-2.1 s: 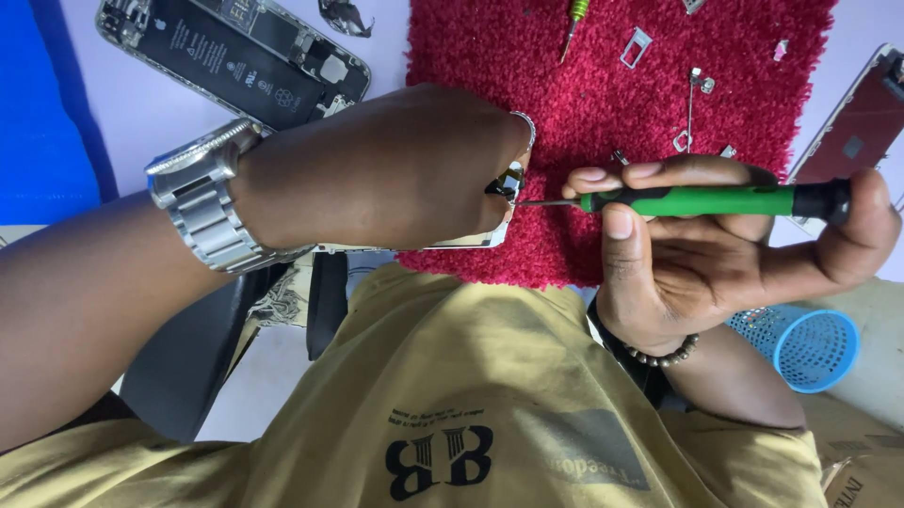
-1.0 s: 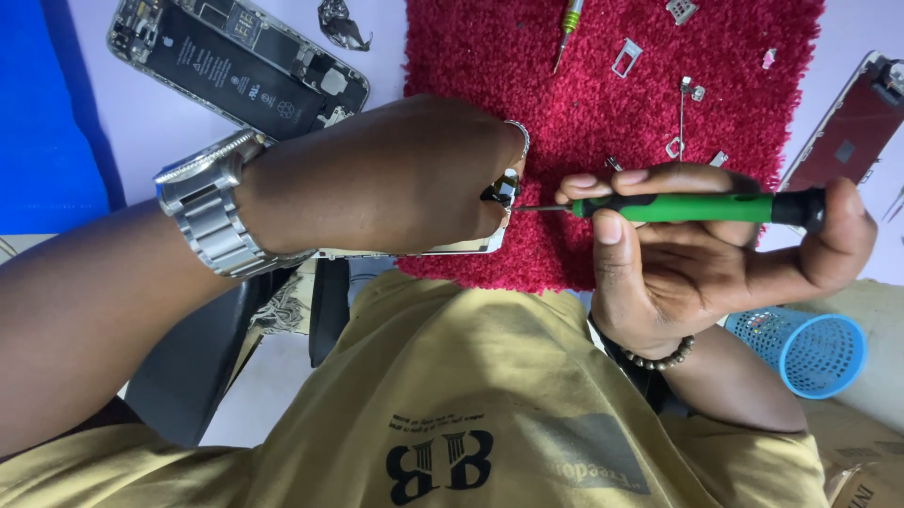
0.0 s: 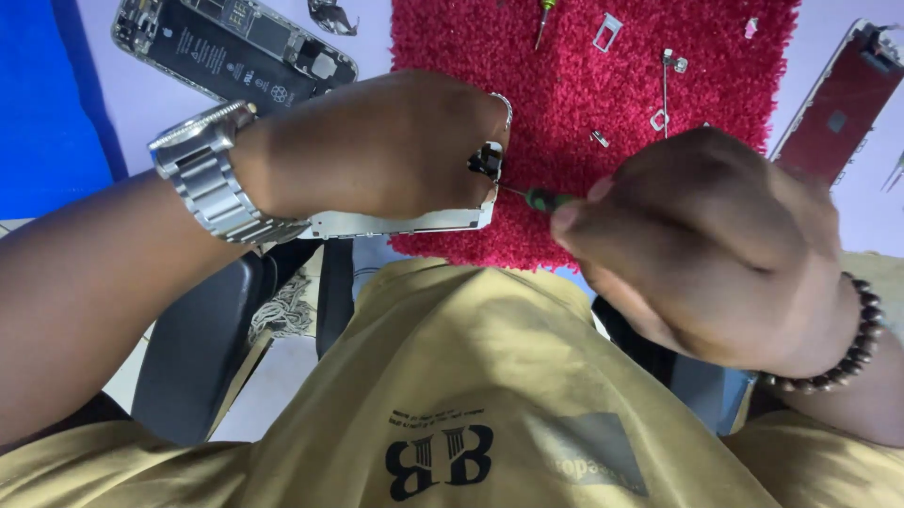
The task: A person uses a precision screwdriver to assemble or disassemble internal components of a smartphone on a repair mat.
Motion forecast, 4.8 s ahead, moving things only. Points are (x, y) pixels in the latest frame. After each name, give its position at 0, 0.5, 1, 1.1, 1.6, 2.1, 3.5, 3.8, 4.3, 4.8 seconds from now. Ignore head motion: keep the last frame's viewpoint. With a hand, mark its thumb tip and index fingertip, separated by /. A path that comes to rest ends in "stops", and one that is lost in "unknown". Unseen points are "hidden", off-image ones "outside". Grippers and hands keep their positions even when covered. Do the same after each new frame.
green and black precision screwdriver: (554, 202) (534, 207) (543, 210) (540, 211) (538, 204) (536, 202) (539, 203) (852, 197) (686, 154) (689, 165)
white phone screen assembly with metal backplate: (417, 212) (400, 206) (395, 207) (396, 206) (391, 205) (390, 204) (391, 205) (421, 206) (546, 204) (554, 206)
left hand: (487, 194)/(463, 174) (480, 188)/(445, 168) (475, 184)/(445, 171) (482, 182)/(452, 166) (475, 181)/(445, 165) (468, 177)/(442, 166) (476, 184)/(437, 172) (506, 154)/(455, 142) (576, 173)/(575, 109) (593, 205)/(579, 102)
right hand: (582, 216)/(570, 212) (536, 259)/(554, 185) (517, 242)/(581, 202) (568, 234)/(555, 183) (562, 224)/(521, 159) (571, 218)/(546, 206) (543, 241)/(559, 189) (801, 198)/(726, 190) (599, 169)/(656, 71) (610, 162)/(678, 90)

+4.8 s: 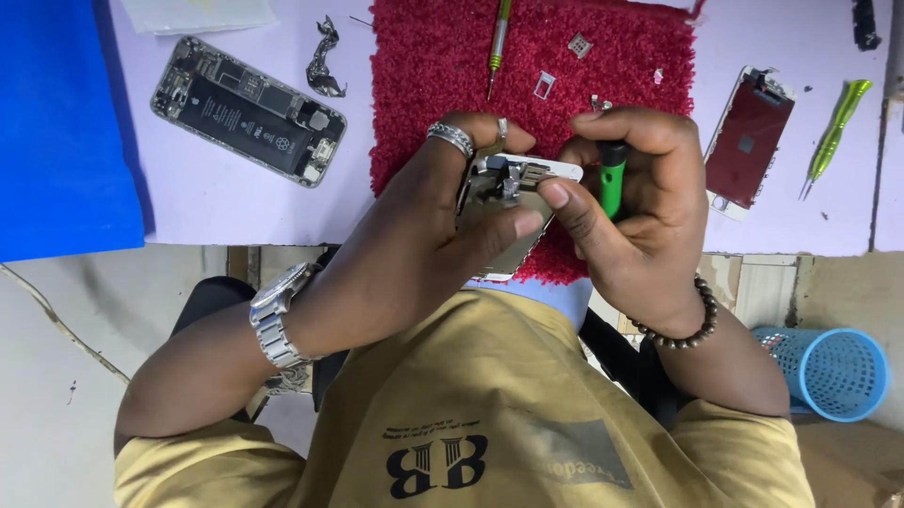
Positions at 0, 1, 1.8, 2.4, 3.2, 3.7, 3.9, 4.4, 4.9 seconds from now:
green and black precision screwdriver: (610, 183) (604, 153) (641, 129) (751, 105) (734, 117) (727, 112) (727, 114) (713, 94) (665, 119)
white phone screen assembly with metal backplate: (511, 220) (480, 230) (430, 242) (431, 237) (431, 240) (431, 237) (431, 239) (439, 230) (441, 236)
left hand: (533, 212)/(520, 142) (506, 169)/(493, 165) (461, 185)/(462, 156) (465, 186)/(464, 155) (464, 195)/(464, 154) (464, 193)/(465, 153) (463, 195)/(465, 153) (471, 179)/(508, 123) (476, 171)/(500, 179)
right hand: (552, 186)/(593, 130) (574, 153)/(564, 127) (594, 159)/(713, 81) (721, 102)/(745, 111) (681, 122)/(826, 113) (671, 123)/(819, 82) (666, 121)/(810, 73) (675, 105)/(807, 57) (619, 132)/(756, 73)

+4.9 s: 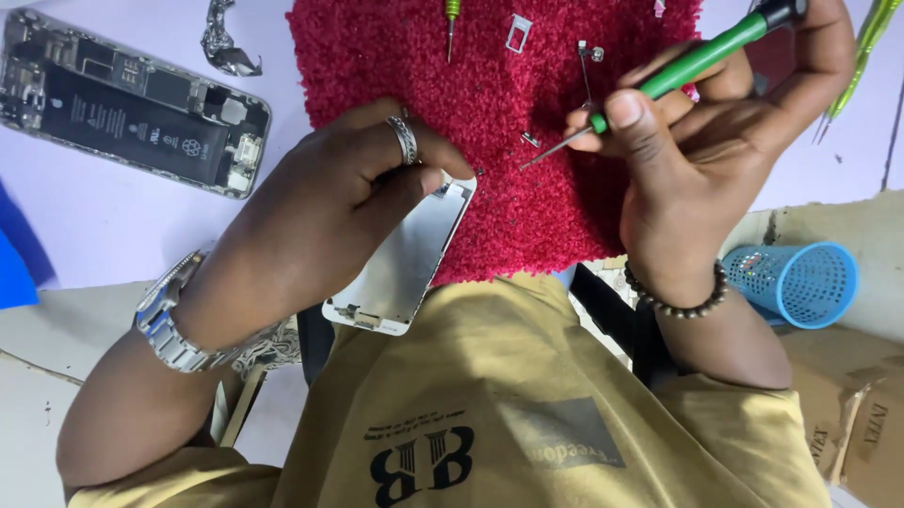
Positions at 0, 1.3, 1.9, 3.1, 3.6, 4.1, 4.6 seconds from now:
green and black precision screwdriver: (667, 79) (718, 64) (730, 67) (729, 60) (669, 69) (666, 76) (667, 93)
white phone screen assembly with metal backplate: (403, 251) (417, 178) (375, 165) (408, 144) (395, 169) (391, 175) (390, 176)
left hand: (436, 169)/(467, 172) (448, 95)/(468, 23) (582, 197)/(511, 163) (476, 259)/(452, 171) (466, 256)/(438, 209) (437, 243)/(433, 210) (422, 209)/(435, 197)
right hand: (610, 100)/(784, 8) (682, 59)/(831, 22) (724, 48)/(842, 42) (688, 63)/(795, 61) (625, 73)/(736, 54) (627, 95)/(749, 69) (615, 109)/(760, 72)

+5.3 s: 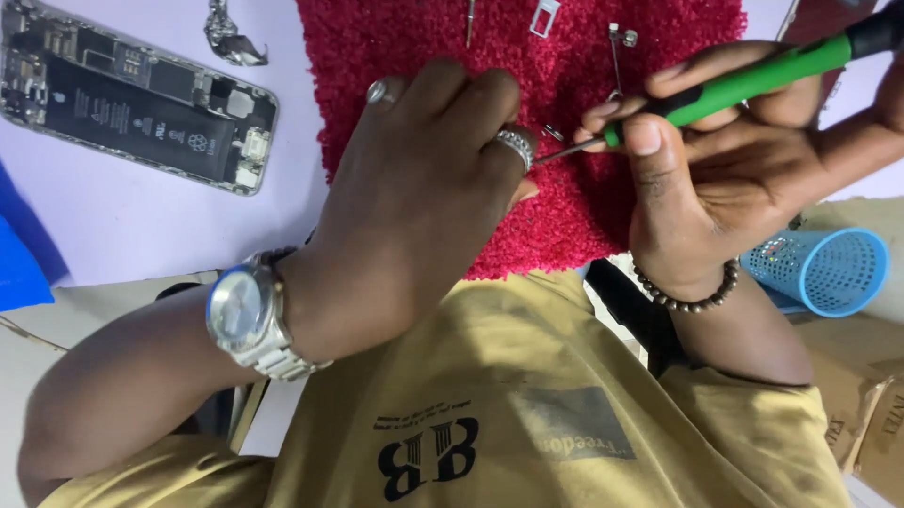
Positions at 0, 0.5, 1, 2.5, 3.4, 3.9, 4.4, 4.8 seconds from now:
green and black precision screwdriver: (727, 90) (805, 66) (760, 94) (668, 90) (668, 96) (736, 105) (612, 47) (596, 52)
white phone screen assembly with metal backplate: hidden hidden hidden (420, 153) (423, 149) (422, 165) (411, 169) (405, 165)
left hand: (531, 197)/(489, 169) (524, 115)/(470, 137) (505, 106)/(468, 140) (497, 187)/(468, 199) (492, 184)/(470, 205) (457, 232)/(405, 136) (469, 232)/(430, 158) (470, 215)/(425, 140)
right hand: (661, 111)/(831, 91) (687, 96)/(841, 83) (660, 99)/(782, 93) (592, 115)/(646, 126) (561, 107)/(597, 125) (628, 116)/(658, 136) (524, 62)/outside (513, 62)/outside

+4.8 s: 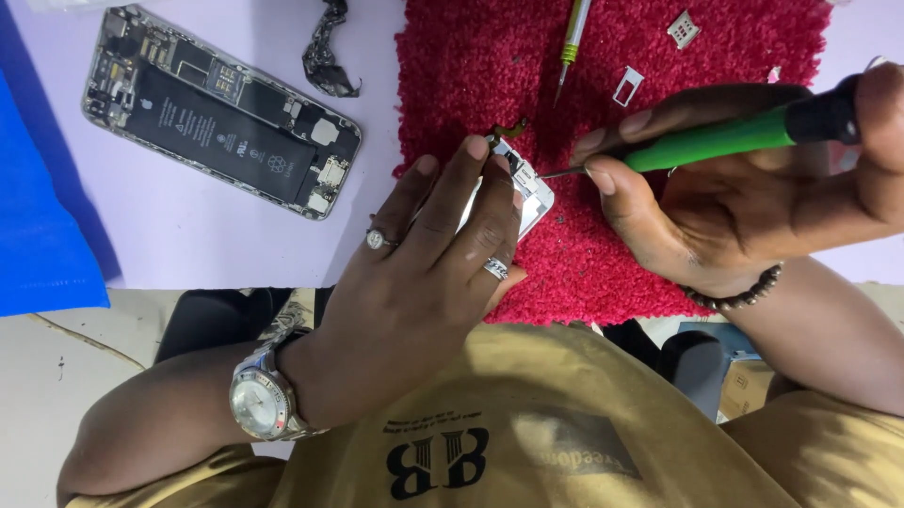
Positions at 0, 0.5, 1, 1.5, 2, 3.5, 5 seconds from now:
green and black precision screwdriver: (706, 143) (672, 199) (569, 193) (578, 195) (609, 175) (684, 409) hidden
white phone screen assembly with metal backplate: (483, 209) (478, 212) (482, 210) (482, 209) (480, 210) (606, 363) (678, 413)
left hand: (538, 263)/(511, 189) (494, 237)/(500, 207) (532, 264)/(505, 196) (533, 264)/(509, 196) (530, 263)/(508, 199) (598, 428)/(588, 459) (661, 496)/outside
right hand: (602, 126)/(880, 102) (687, 226)/(677, 143) (545, 235)/(566, 177) (566, 225)/(566, 163) (593, 189)/(569, 87) (587, 397)/(685, 341) (698, 429)/(720, 444)

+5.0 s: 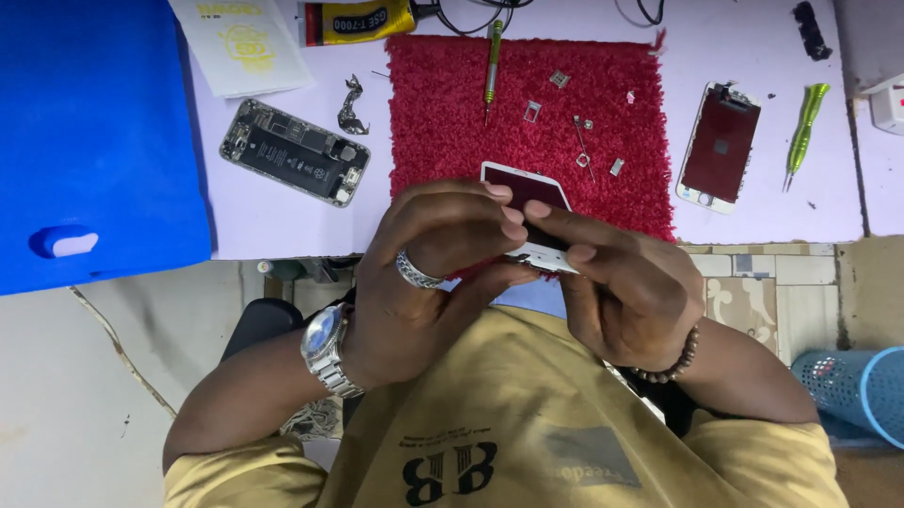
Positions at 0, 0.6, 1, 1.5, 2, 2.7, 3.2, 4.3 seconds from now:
green and black precision screwdriver: hidden hidden (593, 269) (586, 261) (586, 288) (574, 288) (569, 284) (582, 266)
white phone screen assembly with metal backplate: (528, 214) (520, 210) (534, 248) (524, 236) (511, 218) (500, 211) (504, 213) (507, 222)
left hand: (528, 267)/(519, 229) (522, 270)/(524, 249) (517, 259)/(513, 234) (508, 245)/(503, 218) (513, 270)/(522, 257) (509, 279)/(529, 267) (510, 271)/(528, 261) (517, 273)/(526, 236)
right hand: (570, 257)/(581, 258) (562, 258)/(578, 266) (547, 254)/(578, 243) (543, 250)/(564, 228) (547, 281)/(569, 262) (543, 286)/(565, 268) (537, 284)/(566, 266) (540, 266)/(570, 242)

